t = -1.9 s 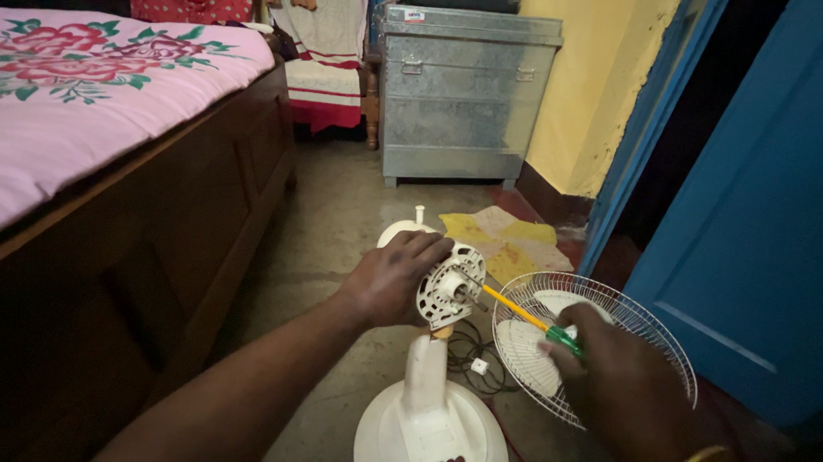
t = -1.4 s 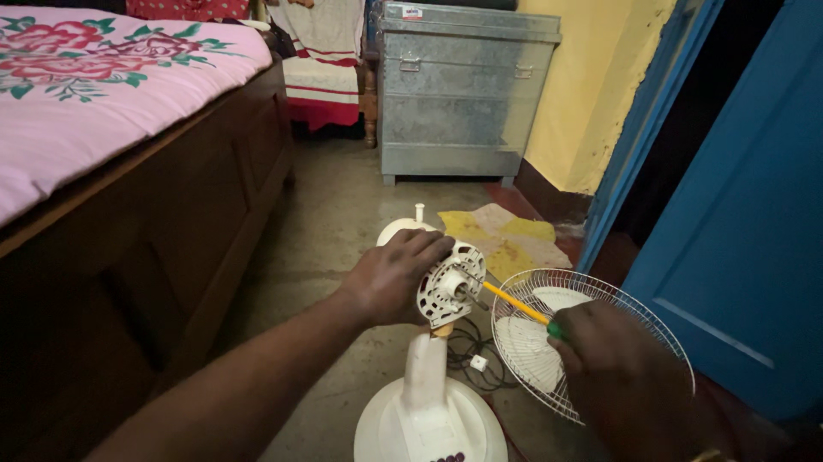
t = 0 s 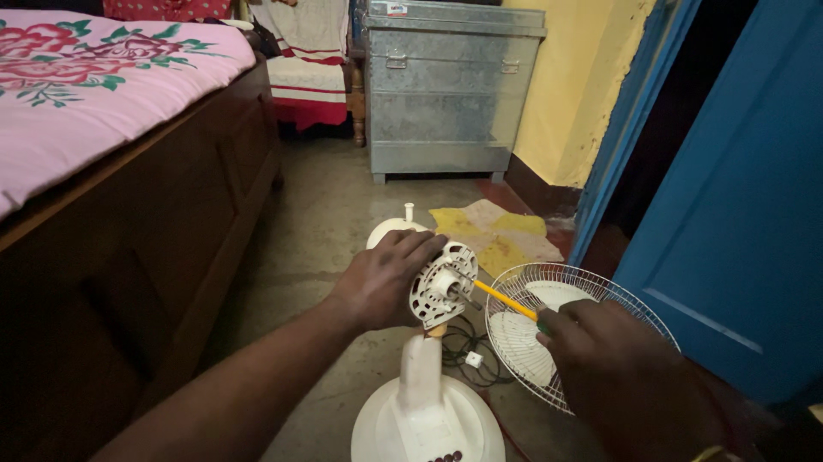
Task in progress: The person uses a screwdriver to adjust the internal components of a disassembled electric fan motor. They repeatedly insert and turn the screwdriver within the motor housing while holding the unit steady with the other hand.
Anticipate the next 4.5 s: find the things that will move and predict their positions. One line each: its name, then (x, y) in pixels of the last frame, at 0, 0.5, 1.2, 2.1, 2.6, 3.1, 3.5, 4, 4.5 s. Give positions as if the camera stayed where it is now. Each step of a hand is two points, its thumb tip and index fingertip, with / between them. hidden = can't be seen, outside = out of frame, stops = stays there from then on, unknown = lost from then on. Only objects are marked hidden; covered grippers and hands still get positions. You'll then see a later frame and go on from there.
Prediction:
yellow and green screwdriver: (509, 303) (515, 304) (523, 316) (516, 314) (518, 313) (515, 316) (512, 312) (520, 314) (523, 314)
right hand: (538, 342)/(549, 327) (555, 347)/(562, 326) (540, 350)/(557, 331) (536, 346)/(548, 332) (546, 346)/(560, 335) (562, 348)/(568, 351) (551, 349)/(559, 339) (552, 347)/(569, 334) (545, 343)/(560, 321)

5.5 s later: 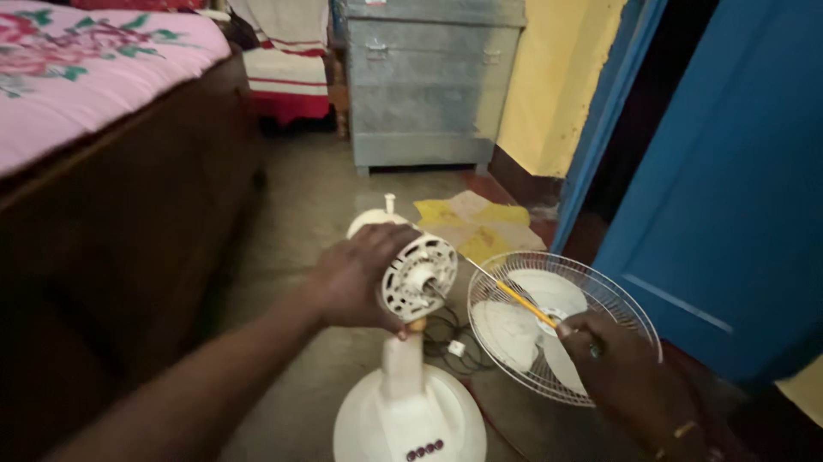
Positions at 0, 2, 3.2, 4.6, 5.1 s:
white table fan body with motor: (410, 286) (399, 278) (399, 274) (391, 269) (393, 268)
left hand: (405, 332)/(414, 235) (428, 211)/(411, 236) (410, 211)/(394, 226) (369, 299)/(389, 290) (371, 299)/(391, 292)
right hand: (565, 336)/(565, 337) (467, 397)/(467, 388) (437, 300)/(438, 297) (431, 296)/(433, 295) (430, 311)/(433, 305)

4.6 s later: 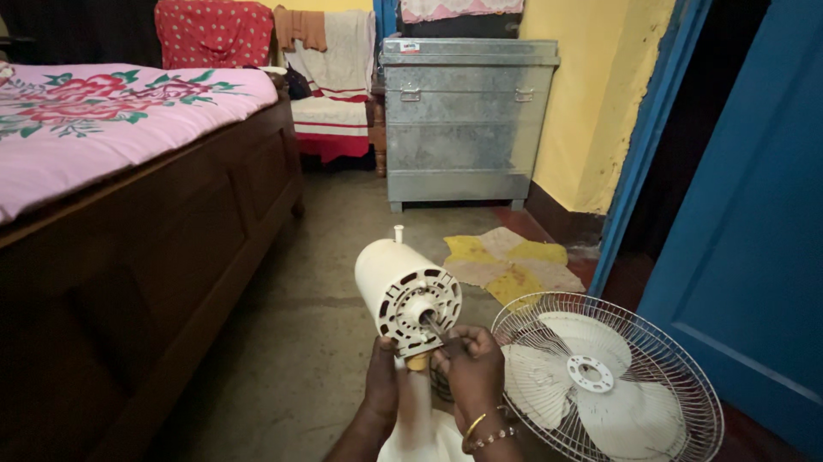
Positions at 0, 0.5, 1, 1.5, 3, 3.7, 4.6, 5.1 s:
left hand: (383, 335)/(407, 326) (385, 334)/(408, 329) (389, 332)/(411, 328) (389, 333)/(412, 326) (394, 333)/(416, 335) (398, 332)/(416, 332) stops
right hand: (450, 335)/(451, 335) (445, 352)/(450, 345) (427, 338)/(433, 341) (425, 333)/(433, 338) (427, 335)/(434, 336) (426, 334)/(434, 338) (436, 342)/(443, 340) (434, 335)/(438, 337)

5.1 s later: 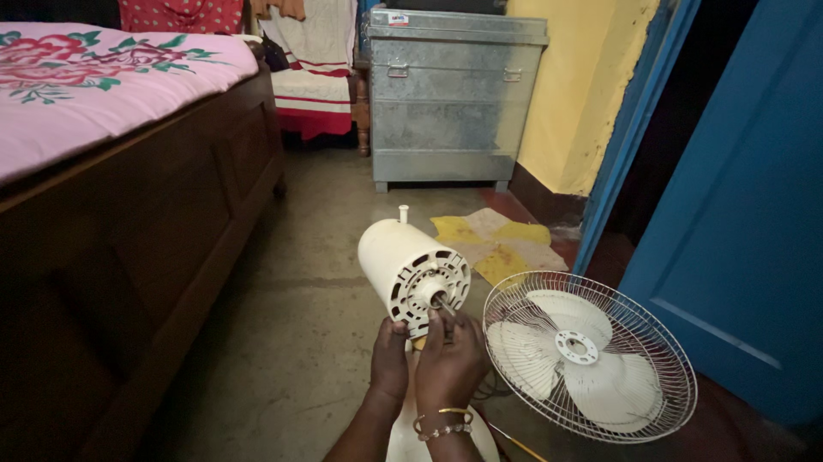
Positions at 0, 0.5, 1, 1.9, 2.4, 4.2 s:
yellow and green screwdriver: (522, 445) (522, 445) (522, 445) (522, 445) (522, 445) (536, 425)
left hand: (398, 313)/(414, 312) (400, 316)/(412, 315) (399, 318)/(413, 316) (401, 320)/(416, 320) (402, 318)/(416, 316) (453, 339)/(422, 298)
right hand: (433, 314)/(437, 315) (429, 314)/(437, 316) (430, 315)/(439, 313) (428, 319)/(439, 322) (428, 319)/(442, 324) (557, 453)/(561, 450)

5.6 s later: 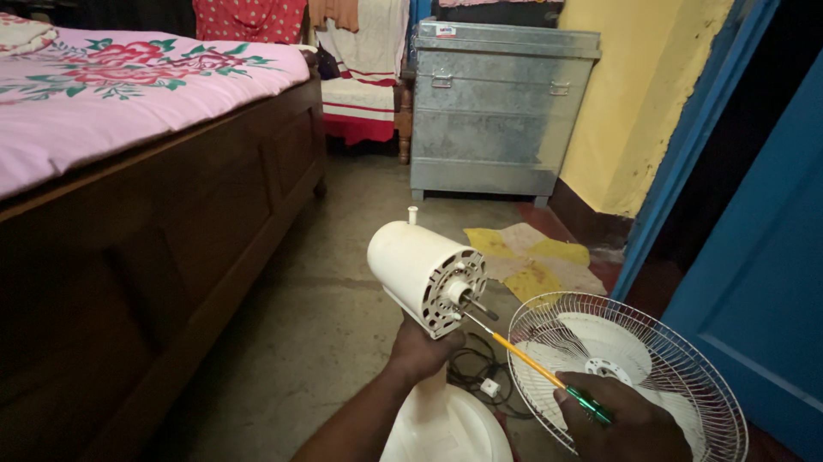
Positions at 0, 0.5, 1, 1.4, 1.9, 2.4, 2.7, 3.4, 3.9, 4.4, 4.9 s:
right hand: (563, 407)/(563, 381) (558, 400)/(564, 380) (558, 407)/(566, 386) (574, 402)/(591, 379) (578, 385)/(588, 377) (567, 396)/(581, 393) (559, 390)/(569, 388) (565, 392)/(572, 386) (571, 403)/(581, 399) (560, 396)/(570, 390) (559, 395)/(572, 380)

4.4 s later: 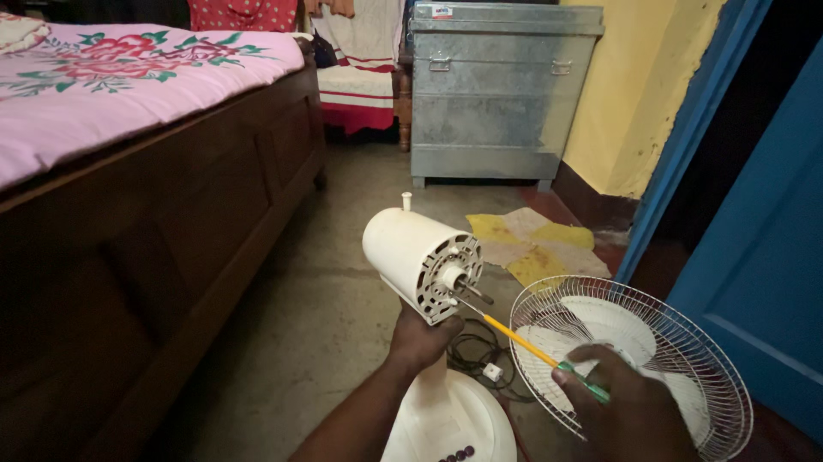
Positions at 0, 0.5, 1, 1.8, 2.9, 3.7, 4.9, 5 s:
right hand: (561, 379)/(572, 373) (561, 379)/(574, 363) (555, 379)/(563, 365) (559, 382)/(565, 352) (571, 370)/(579, 378) (561, 392)/(562, 396) (568, 399)/(578, 386) (565, 397)/(575, 392)

